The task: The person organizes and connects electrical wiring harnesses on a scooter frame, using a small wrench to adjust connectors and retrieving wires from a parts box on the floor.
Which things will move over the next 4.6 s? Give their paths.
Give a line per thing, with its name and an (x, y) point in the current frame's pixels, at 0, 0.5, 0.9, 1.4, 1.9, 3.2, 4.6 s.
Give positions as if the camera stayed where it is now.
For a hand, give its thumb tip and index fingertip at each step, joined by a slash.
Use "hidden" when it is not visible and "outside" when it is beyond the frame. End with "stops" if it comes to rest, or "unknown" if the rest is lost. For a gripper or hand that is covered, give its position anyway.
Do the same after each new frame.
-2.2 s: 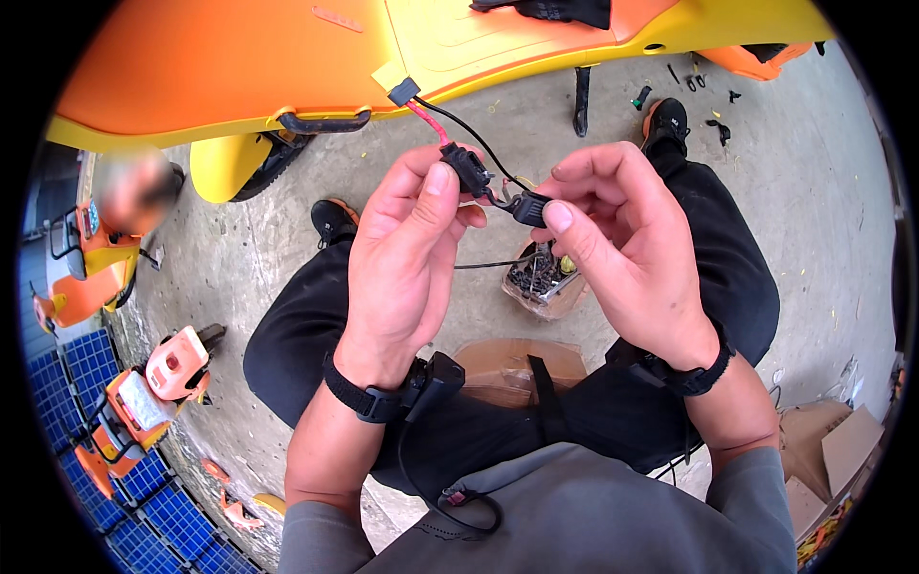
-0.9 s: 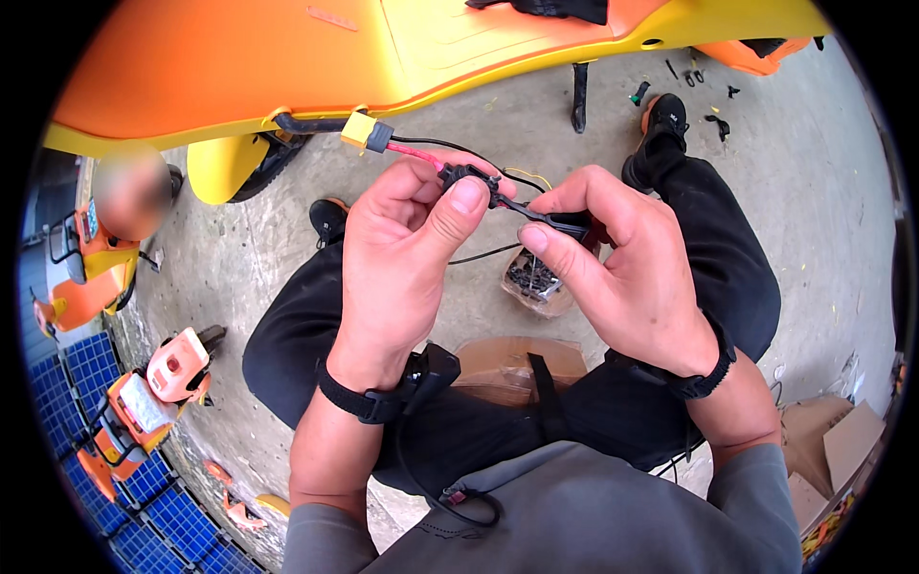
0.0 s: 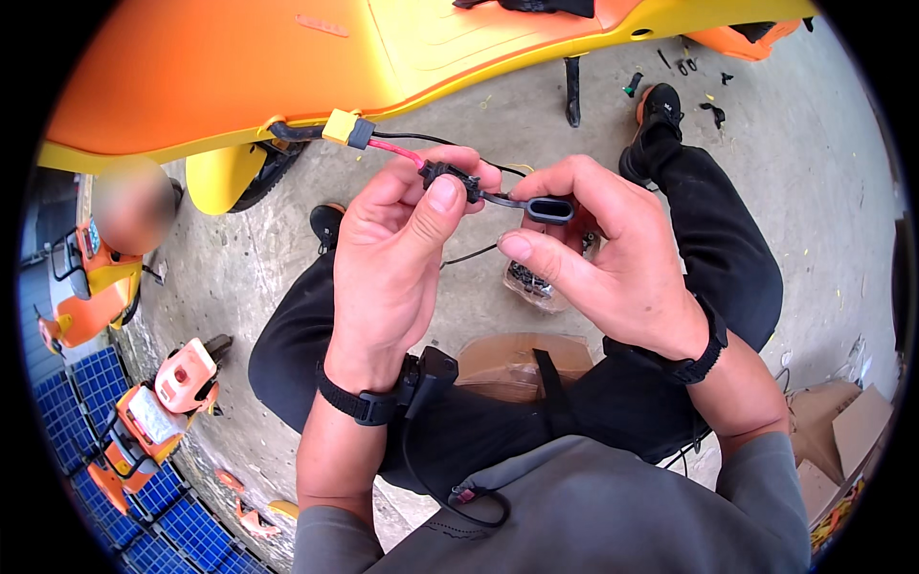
wiring harness with yellow plug and black fuse holder: (454, 177) (448, 176) (471, 193) (447, 175) (447, 175) (447, 186) (456, 192)
left hand: (453, 188)/(470, 153) (431, 174)/(456, 160) (462, 192)/(469, 181) (409, 165)/(455, 149) (410, 163)/(454, 143) (407, 165)/(458, 163) (417, 163)/(455, 189)
right hand: (516, 240)/(531, 201) (528, 225)/(538, 204) (500, 257)/(519, 239) (510, 235)/(535, 207) (506, 229)/(526, 222) (529, 198)/(544, 183) (515, 248)/(509, 228)

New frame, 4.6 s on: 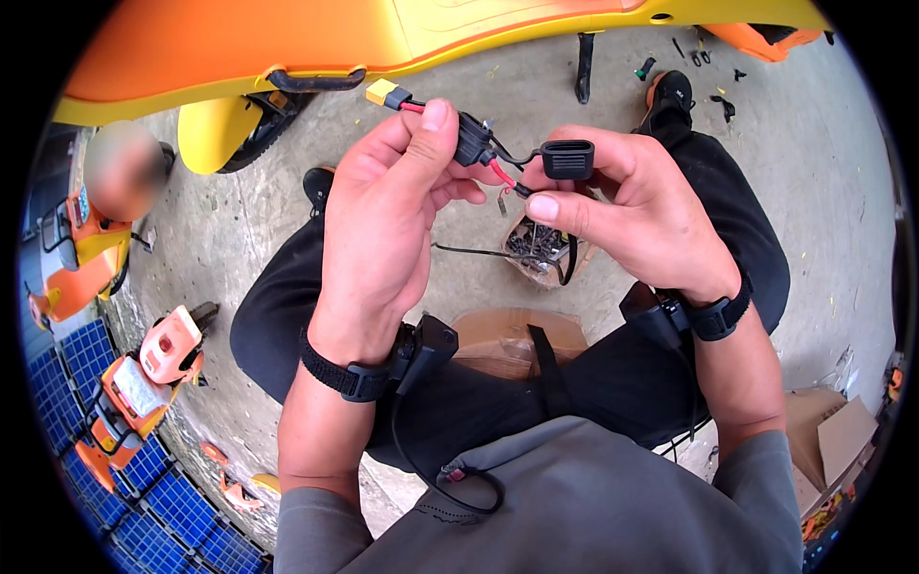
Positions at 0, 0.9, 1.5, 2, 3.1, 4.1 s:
wiring harness with yellow plug and black fuse holder: (472, 141) (470, 141) (466, 141) (467, 144) (472, 160) (490, 157)
left hand: (433, 105)/(471, 138) (426, 106)/(481, 132) (423, 108)/(480, 144) (421, 109)/(473, 143) (428, 108)/(477, 138) (444, 132)/(479, 126)
right hand: (533, 206)/(525, 185) (537, 211)/(522, 183) (540, 206)/(533, 191) (548, 210)/(535, 194) (548, 220)/(547, 203) (558, 188)/(560, 169)

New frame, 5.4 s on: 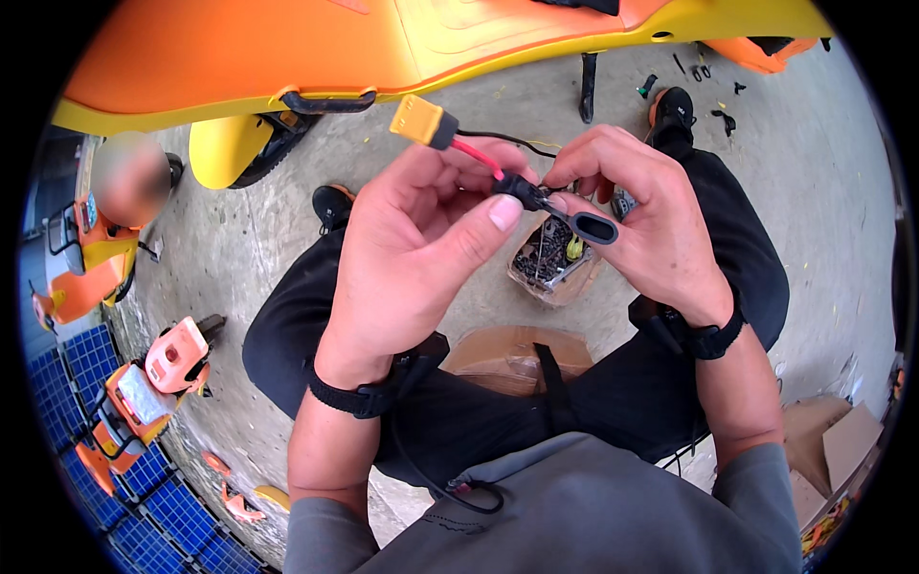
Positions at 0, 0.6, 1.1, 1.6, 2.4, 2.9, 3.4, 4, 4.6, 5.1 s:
wiring harness with yellow plug and black fuse holder: (518, 189) (494, 167) (513, 179) (463, 148) (338, 142) (343, 163) (380, 162) (432, 183) (465, 185) (470, 189)
metal screwdriver bit: hidden hidden hidden hidden hidden hidden hidden (560, 141) (550, 177) (525, 228)
left hand: (511, 211)/(514, 157) (480, 169)/(502, 134) (504, 185)/(525, 146) (435, 158)/(481, 126) (303, 153)/(361, 111) (313, 168)/(363, 143) (333, 160)/(395, 137) (394, 171)/(466, 161) (458, 188)/(483, 165) (474, 202)/(478, 173)
right hand: (558, 208)/(567, 182) (563, 211)/(568, 190) (559, 210)/(568, 189) (601, 154)/(596, 145) (556, 244)/(555, 240) (550, 254)/(551, 250) (574, 251)/(572, 244) (575, 136)/(562, 104) (558, 201)/(576, 171) (530, 246)/(549, 229)

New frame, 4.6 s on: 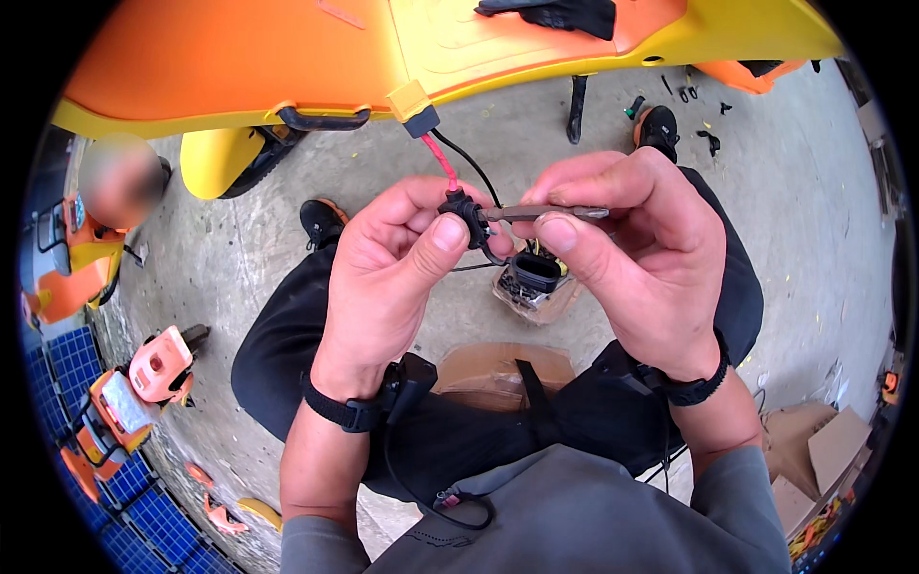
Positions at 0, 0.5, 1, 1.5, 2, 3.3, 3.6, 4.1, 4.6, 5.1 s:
wiring harness with yellow plug and black fuse holder: (464, 217) (468, 219) (470, 226) (469, 231) (483, 230) (476, 283) (473, 271) (467, 252) (471, 253) (475, 252)
metal screwdriver bit: (546, 212) (521, 260) (552, 222) (544, 253) (558, 232) (529, 279) (527, 273) (541, 256) (543, 263) (527, 259)
left hand: (458, 220)/(481, 196) (472, 232)/(475, 203) (471, 237)/(479, 213) (465, 240)/(482, 215) (492, 245)/(489, 221) (485, 295)/(488, 277) (462, 276)/(501, 261) (435, 245)/(503, 230) (446, 249)/(505, 231) (454, 246)/(497, 230)
right hand: (553, 235)/(570, 207) (525, 276)/(545, 264) (549, 242)/(567, 217) (543, 267)/(568, 256) (570, 246)/(578, 226) (542, 289)/(554, 275) (543, 283)/(549, 272) (557, 268)/(557, 260) (553, 276)/(558, 266) (551, 278)/(563, 265)

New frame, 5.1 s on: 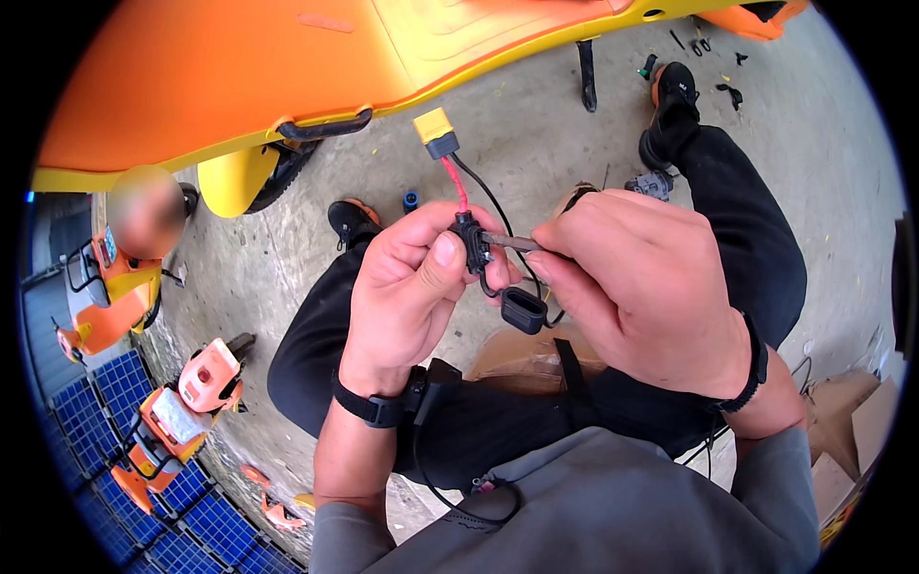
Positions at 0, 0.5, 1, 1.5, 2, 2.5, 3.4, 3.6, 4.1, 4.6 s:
wiring harness with yellow plug and black fuse holder: (471, 243) (466, 244) (465, 241) (468, 245) (460, 237) (466, 215) (473, 214) (467, 207) (480, 205) (483, 201)
metal screwdriver bit: (526, 244) (529, 242) (547, 236) (523, 252) (520, 241) (543, 233) (517, 241) (510, 235) (544, 205) (555, 202)
left hand: (445, 241)/(495, 217) (429, 241)/(487, 225) (427, 240)/(492, 216) (430, 239)/(489, 232) (423, 234)/(483, 225) (443, 211)/(472, 197) (459, 210)/(476, 206) (454, 206)/(473, 194) (491, 225)/(503, 183) (507, 233)/(471, 211)
right hand: (555, 262)/(564, 248) (554, 257)/(577, 252) (563, 247)/(562, 234) (556, 270)/(568, 255) (549, 255)/(564, 243) (559, 242)/(562, 224) (538, 257)/(556, 256) (535, 255)/(547, 252) (566, 214)/(563, 202) (568, 212)/(562, 202)

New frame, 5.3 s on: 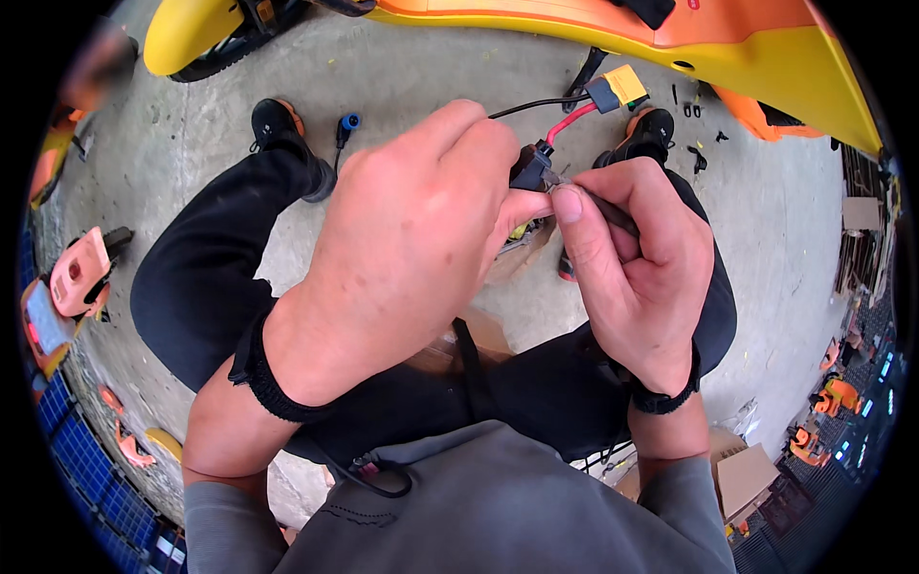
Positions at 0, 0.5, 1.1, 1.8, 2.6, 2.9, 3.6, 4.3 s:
wiring harness with yellow plug and black fuse holder: (530, 168) (540, 174) (533, 183) (532, 174) (538, 180) (551, 182) (541, 197) (561, 195)
metal screwdriver bit: (595, 202) (594, 201) (584, 211) (581, 221) (604, 196) (610, 201) hidden hidden
left hand: (509, 200)/(493, 171) (498, 201)/(508, 173) (495, 209)/(502, 183) (488, 203)/(500, 177) (503, 202)/(526, 166) (511, 209)/(536, 171) (519, 226)/(541, 189) (538, 218)/(544, 183)
right hand: (559, 205)/(583, 209) (571, 199)/(584, 206) (563, 202)/(577, 209) (558, 205)/(570, 204) (543, 217)/(571, 181) (550, 214)/(573, 178) (583, 188)/(594, 165) (648, 163)/(617, 169)

